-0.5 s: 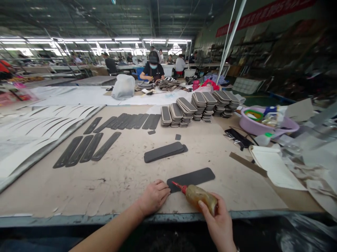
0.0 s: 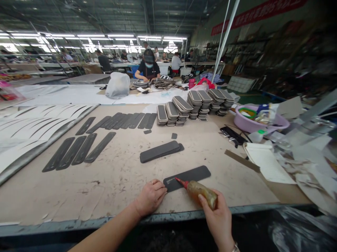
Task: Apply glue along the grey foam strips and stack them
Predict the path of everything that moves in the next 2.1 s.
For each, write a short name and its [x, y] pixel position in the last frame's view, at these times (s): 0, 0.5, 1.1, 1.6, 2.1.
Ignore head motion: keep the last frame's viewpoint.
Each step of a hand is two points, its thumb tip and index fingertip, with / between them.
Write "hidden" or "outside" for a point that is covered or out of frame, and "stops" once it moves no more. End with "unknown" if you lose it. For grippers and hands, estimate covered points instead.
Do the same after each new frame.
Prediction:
glue bottle with red nozzle: [201, 193] [228, 186] [195, 194] [218, 197] [201, 197]
right hand: [202, 196]/[209, 192] [228, 188]/[238, 189] [197, 197]/[202, 191] [218, 197]/[224, 195] [207, 198]/[211, 193]

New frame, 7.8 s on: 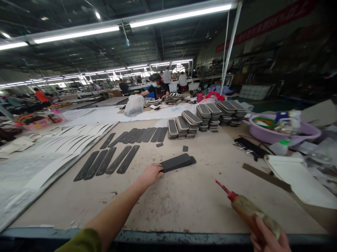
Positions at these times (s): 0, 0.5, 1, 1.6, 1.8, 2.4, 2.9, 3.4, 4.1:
glue bottle with red nozzle: hidden [252, 215] [250, 218] [212, 215] [212, 215] [258, 216] [214, 215] [219, 220] [222, 218]
grey foam strip: [174, 162] [173, 161] [203, 190] [204, 196] [204, 195] [202, 196] stops
left hand: [163, 173]/[164, 169] [160, 166]/[161, 169] [190, 206]/[190, 204] [178, 206]/[183, 205] stops

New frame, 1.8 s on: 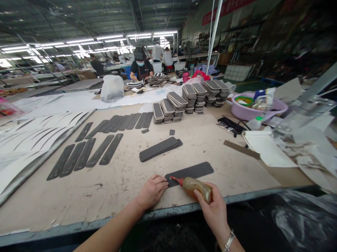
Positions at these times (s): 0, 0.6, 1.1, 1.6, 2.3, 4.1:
glue bottle with red nozzle: [196, 189] [234, 183] [197, 189] [202, 192] [204, 190] [222, 187]
right hand: [198, 191]/[203, 185] [233, 183]/[243, 184] [200, 189]/[205, 184] [204, 192]/[209, 188] [208, 189]/[213, 185] [227, 186]/[232, 185]

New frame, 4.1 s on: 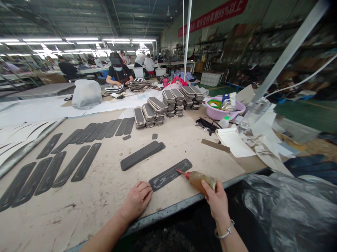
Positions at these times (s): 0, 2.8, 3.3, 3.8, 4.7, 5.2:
grey foam strip: [170, 174] [100, 159] stops
grey foam strip: [141, 155] [141, 155] [141, 153] [142, 153] [144, 152] [137, 149]
left hand: [151, 191]/[154, 191] [97, 174]/[97, 175] [129, 166]/[130, 163] [128, 165]/[129, 166] [130, 166]/[130, 167] [124, 159]/[125, 161]

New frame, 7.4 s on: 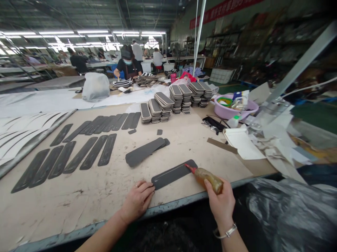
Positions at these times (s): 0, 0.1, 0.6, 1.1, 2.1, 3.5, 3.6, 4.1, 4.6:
glue bottle with red nozzle: [207, 180] [211, 179] [189, 186] [183, 192] [201, 183] [210, 181] [216, 182] [213, 183] [189, 191]
right hand: [207, 181]/[215, 178] [210, 179]/[219, 177] [191, 188]/[196, 181] [184, 192]/[189, 186] [202, 183]/[208, 180] [212, 181]/[217, 180] [217, 180]/[223, 182] [214, 183]/[221, 183] [192, 191]/[196, 185]

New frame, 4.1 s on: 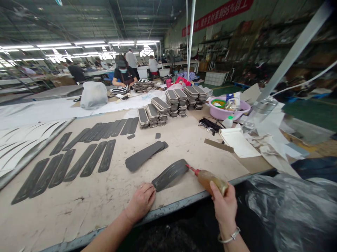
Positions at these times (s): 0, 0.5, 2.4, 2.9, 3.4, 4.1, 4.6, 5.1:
glue bottle with red nozzle: [212, 183] [189, 191] hidden hidden [207, 183] [208, 183] [186, 188] [184, 188]
grey foam strip: [171, 174] [173, 174] [117, 152] stops
grey foam strip: [144, 155] [144, 155] [144, 155] [144, 155] [145, 155] [169, 163] [177, 173] [176, 173]
left hand: [154, 192]/[157, 192] [155, 192]/[157, 193] [118, 166]/[118, 166] [117, 166]/[115, 167] [137, 167]/[136, 163] [159, 181]/[160, 181] [155, 188]/[158, 186] [155, 187]/[158, 186]
right hand: [212, 182]/[219, 182] [191, 192]/[195, 186] unknown

